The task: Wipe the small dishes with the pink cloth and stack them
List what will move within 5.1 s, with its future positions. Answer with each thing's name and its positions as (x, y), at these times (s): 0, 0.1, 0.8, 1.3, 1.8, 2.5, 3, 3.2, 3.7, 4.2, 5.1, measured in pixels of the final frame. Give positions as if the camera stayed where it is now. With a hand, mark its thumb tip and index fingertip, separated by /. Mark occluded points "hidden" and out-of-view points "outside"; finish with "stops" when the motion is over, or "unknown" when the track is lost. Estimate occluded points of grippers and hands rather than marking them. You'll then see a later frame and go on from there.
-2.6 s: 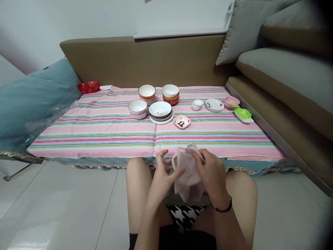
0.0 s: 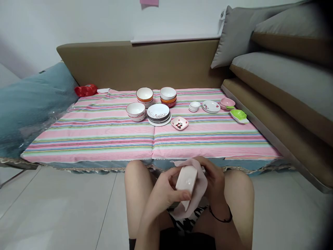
pink cloth: (199, 186) (195, 189) (190, 188) (190, 188) (191, 180) (188, 178) (192, 175) (195, 174) (189, 176) (188, 166) (188, 182)
square cream dish with red-scarf bear: (186, 183) (185, 183) (179, 183) (180, 182) (181, 177) (178, 174) (183, 172) (183, 174) (180, 170) (178, 168) (177, 168)
left hand: (193, 191)/(193, 174) (188, 184)/(193, 183) (176, 167)/(183, 183) (177, 168)/(184, 179) (172, 172)/(180, 161) (178, 164)/(183, 159) (179, 164)/(183, 160) (176, 162)/(181, 157) (173, 160)/(177, 154) (192, 177)/(181, 156) (177, 170)/(183, 161)
right hand: (194, 167)/(189, 166) (195, 169)/(189, 166) (192, 165)/(188, 162) (193, 164)/(188, 161) (194, 160)/(190, 156) (190, 160)/(187, 161) (195, 158)/(192, 159) (199, 158)/(193, 161) (193, 160)/(189, 162) (192, 161)/(195, 169) (192, 159)/(187, 156)

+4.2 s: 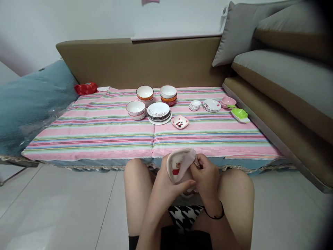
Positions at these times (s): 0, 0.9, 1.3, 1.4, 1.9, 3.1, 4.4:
pink cloth: (187, 165) (187, 181) (186, 179) (187, 179) (184, 183) (181, 182) (178, 174)
square cream dish with red-scarf bear: (177, 167) (177, 167) (174, 168) (175, 167) (175, 167) (172, 167) (167, 164)
left hand: (191, 176)/(180, 155) (177, 169)/(183, 160) (176, 168)/(180, 158) (176, 168)/(180, 158) (176, 169)/(182, 161) (173, 171)/(175, 159) (155, 160)/(165, 156)
right hand: (192, 160)/(195, 168) (191, 158)/(187, 155) (190, 160)/(193, 154) (192, 160)/(191, 156) (186, 162)/(181, 152) (186, 162)/(182, 154) (179, 163)/(182, 145)

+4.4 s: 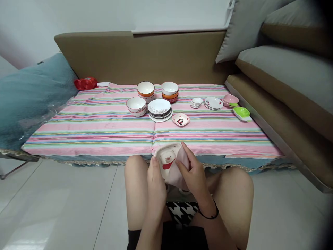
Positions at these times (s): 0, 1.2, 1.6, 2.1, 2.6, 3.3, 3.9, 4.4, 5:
pink cloth: (178, 172) (186, 176) (186, 180) (181, 179) (179, 179) (179, 177) (181, 179) (184, 181) (186, 181)
square cream dish with red-scarf bear: (168, 161) (170, 166) (173, 165) (172, 162) (173, 160) (173, 162) (169, 166) (173, 165) (178, 161)
left hand: (155, 157)/(165, 153) (176, 170)/(177, 156) (177, 165)/(181, 158) (165, 158)/(175, 159) (166, 157)/(177, 153) (166, 157)/(177, 157) (156, 158)/(168, 155) (163, 159)/(176, 152) (167, 159)/(179, 149)
right hand: (179, 160)/(183, 142) (183, 161)/(185, 147) (181, 162)/(183, 157) (170, 170)/(179, 149) (173, 158)/(179, 152) (172, 162)/(178, 153) (178, 165)/(183, 146) (175, 164)/(185, 151) (181, 158)/(188, 155)

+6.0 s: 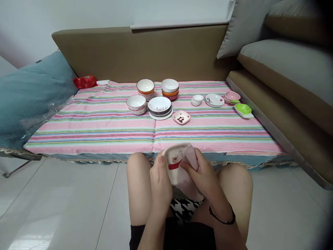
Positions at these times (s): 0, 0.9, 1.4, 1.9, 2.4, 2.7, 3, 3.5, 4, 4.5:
pink cloth: (188, 176) (195, 182) (189, 172) (183, 174) (191, 162) (189, 173) (193, 170) (193, 188) (186, 173) (187, 175)
square cream dish with red-scarf bear: (175, 164) (179, 182) (177, 166) (183, 156) (185, 152) (185, 156) (180, 168) (178, 194) (181, 159) (177, 166)
left hand: (162, 155)/(173, 153) (175, 159)/(185, 165) (165, 153)/(174, 155) (174, 160)/(177, 147) (182, 167)/(173, 147) (177, 165)/(176, 149) (172, 161)/(176, 153) (173, 167)/(172, 183) (168, 156)/(177, 149) (169, 157)/(176, 164)
right hand: (183, 161)/(185, 154) (186, 165)/(200, 174) (185, 158)/(184, 160) (179, 160)/(182, 154) (184, 154)/(190, 153) (189, 154)/(196, 163) (187, 160)/(195, 168) (184, 175)/(194, 180) (183, 157)/(188, 164) (181, 160)/(189, 166)

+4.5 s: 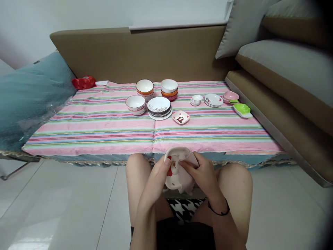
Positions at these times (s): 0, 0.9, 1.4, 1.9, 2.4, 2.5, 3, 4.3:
pink cloth: (186, 175) (187, 178) (191, 184) (186, 174) (193, 176) (199, 179) (197, 196) (204, 144)
square cream dish with red-scarf bear: (177, 167) (183, 157) (178, 183) (185, 153) (179, 172) (181, 178) (182, 207) (184, 159)
left hand: (169, 157)/(176, 165) (184, 161)/(179, 144) (179, 168)/(186, 173) (177, 154)/(179, 146) (174, 160)/(181, 165) (175, 165)/(180, 170) (186, 186)/(173, 192) (169, 151)/(179, 162)
right hand: (181, 161)/(188, 166) (186, 157)/(191, 163) (184, 171)/(190, 175) (189, 153)/(191, 161) (187, 158)/(198, 166) (185, 164)/(199, 170) (180, 180)/(191, 180) (204, 152)/(194, 144)

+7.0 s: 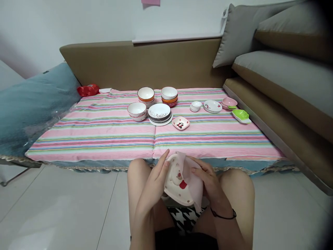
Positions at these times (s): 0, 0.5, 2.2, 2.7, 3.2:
pink cloth: (193, 182) (194, 182) (183, 168) (192, 174) (190, 173)
square cream dish with red-scarf bear: (178, 181) (180, 183) (170, 155) (177, 170) (180, 165)
left hand: (168, 161)/(169, 150) (168, 160)/(163, 147) (164, 156)/(172, 157) (171, 160)/(174, 176) (173, 158)/(180, 174)
right hand: (190, 168)/(183, 157) (188, 165)/(180, 157) (189, 162)/(190, 149) (190, 162)/(186, 150) (195, 163)/(193, 153)

